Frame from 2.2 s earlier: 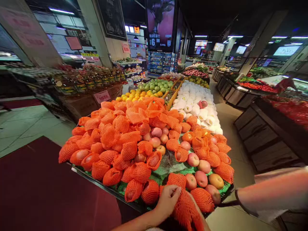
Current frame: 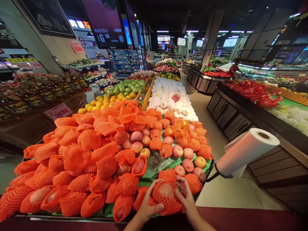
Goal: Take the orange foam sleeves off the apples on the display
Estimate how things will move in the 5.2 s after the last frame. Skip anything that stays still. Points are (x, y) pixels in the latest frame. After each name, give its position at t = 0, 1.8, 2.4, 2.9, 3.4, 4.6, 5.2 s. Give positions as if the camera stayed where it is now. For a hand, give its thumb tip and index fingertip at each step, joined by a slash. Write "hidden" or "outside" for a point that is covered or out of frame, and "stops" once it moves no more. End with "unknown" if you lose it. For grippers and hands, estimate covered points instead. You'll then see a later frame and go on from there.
orange foam sleeve: (167, 199) (163, 181) (157, 164) (154, 164) stops
pink apple: (167, 192) (163, 181) hidden hidden hidden hidden hidden
orange foam sleeve: (125, 157) (125, 157) (125, 157) (125, 158) (163, 191) (200, 180) (206, 180)
left hand: (160, 208)/(162, 182) (162, 189)/(159, 168) (160, 170)/(158, 155) (126, 159)/(117, 153) (157, 178)/(158, 175) (164, 190)/(166, 193) (175, 203)/(176, 206)
right hand: (176, 190)/(176, 183) (176, 194)/(168, 182) (172, 206)/(167, 187) (169, 206)/(162, 193) (178, 184)/(167, 186) (199, 167)/(199, 170) (203, 172)/(204, 173)

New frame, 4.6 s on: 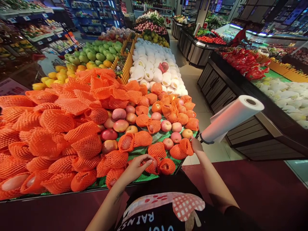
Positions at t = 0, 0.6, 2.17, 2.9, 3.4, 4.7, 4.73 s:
orange foam sleeve: (187, 148) (192, 147) (163, 178) (160, 171) (160, 165) (167, 162) (168, 160)
left hand: (153, 160)/(155, 162) (163, 168)/(164, 170) (154, 168)/(159, 157) (150, 172)/(161, 163) (155, 168)/(158, 162) (157, 161)/(158, 160) (156, 160)/(158, 160)
right hand: (186, 138)/(187, 140) (190, 141)/(191, 142) (162, 166)/(164, 167) (163, 161)/(164, 161) unknown

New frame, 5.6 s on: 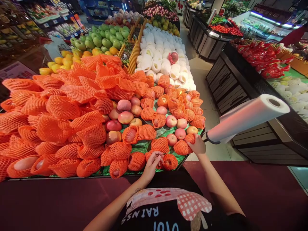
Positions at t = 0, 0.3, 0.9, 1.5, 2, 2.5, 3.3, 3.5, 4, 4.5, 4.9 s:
orange foam sleeve: (87, 121) (87, 121) (87, 121) (84, 113) (174, 172) (189, 139) (188, 139) (186, 149) (175, 173) (182, 167) (169, 158)
yellow apple: (192, 131) (192, 131) (192, 131) (192, 131) (192, 131) (191, 128) (191, 123) (182, 128) (161, 155) (157, 150) (155, 148)
left hand: (161, 156)/(162, 156) (160, 154)/(161, 154) (93, 133)/(85, 130) (96, 130)/(91, 125) (164, 163)/(164, 165) (153, 152)/(154, 153) (151, 153)/(152, 154) (157, 157)/(157, 155) (159, 163)/(162, 146) (162, 159)/(159, 140) (160, 156)/(157, 138)
right hand: (187, 140)/(193, 134) (186, 139)/(192, 135) (187, 139)/(193, 135) (187, 145)/(195, 136) (177, 154)/(165, 151) (193, 125)/(192, 129) (186, 126)/(196, 120) (177, 133)/(184, 124) (159, 163)/(163, 150) (183, 162)/(181, 159) (176, 150)/(170, 146)

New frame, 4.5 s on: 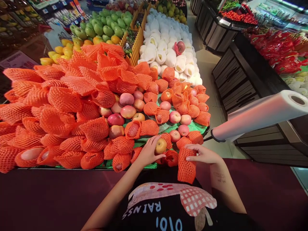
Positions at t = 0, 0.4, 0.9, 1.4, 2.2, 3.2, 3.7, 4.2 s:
orange foam sleeve: (187, 165) (172, 155) (184, 163) (186, 170) (168, 152) (167, 153) (164, 153) (167, 155)
yellow apple: (160, 146) (158, 144) (167, 155) (167, 149) hidden hidden hidden hidden
left hand: (165, 155)/(162, 136) (163, 153)/(160, 134) (168, 161)/(174, 145) (171, 158)/(173, 151) (162, 147)/(162, 147) (159, 149)/(159, 148) (154, 148)/(155, 145) unknown
right hand: (187, 160)/(185, 157) (180, 148)/(174, 143) (182, 150)/(178, 147) (181, 155)/(177, 153) (172, 140)/(172, 141) (173, 138)/(171, 143) (171, 159)/(171, 151) (175, 154)/(174, 148)

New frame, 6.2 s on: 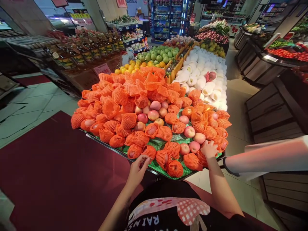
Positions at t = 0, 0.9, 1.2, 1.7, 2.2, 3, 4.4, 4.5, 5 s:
orange foam sleeve: hidden (165, 93) (165, 93) (166, 94) (179, 143) (181, 161) (187, 179) (188, 179) (187, 190)
pink and yellow apple: (190, 132) (190, 132) (190, 132) (190, 132) (190, 132) (190, 132) (181, 156) stops
left hand: (150, 159)/(150, 160) (166, 95)/(164, 93) (165, 100)/(163, 94) (168, 101)/(166, 97) (175, 137)/(171, 129) (174, 149)/(172, 153) (171, 158)/(175, 155) (170, 160)/(174, 157) (181, 186)/(178, 183)

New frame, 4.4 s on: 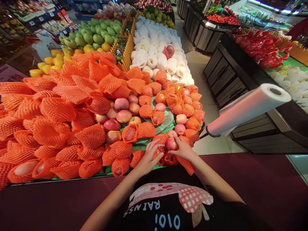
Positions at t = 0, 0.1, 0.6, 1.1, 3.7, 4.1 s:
orange foam sleeve: (185, 163) (186, 163) (191, 177) (201, 163) (183, 146) (182, 146)
left hand: (163, 153)/(166, 147) (164, 154)/(166, 149) (183, 174)/(180, 171) (190, 152)/(186, 157) (174, 144)/(170, 141) (174, 144)/(173, 148)
right hand: (168, 152)/(172, 136) (171, 149)/(173, 137) (188, 149)/(184, 151) (200, 152)/(197, 153) (186, 152)/(180, 138) (182, 154)/(179, 140)

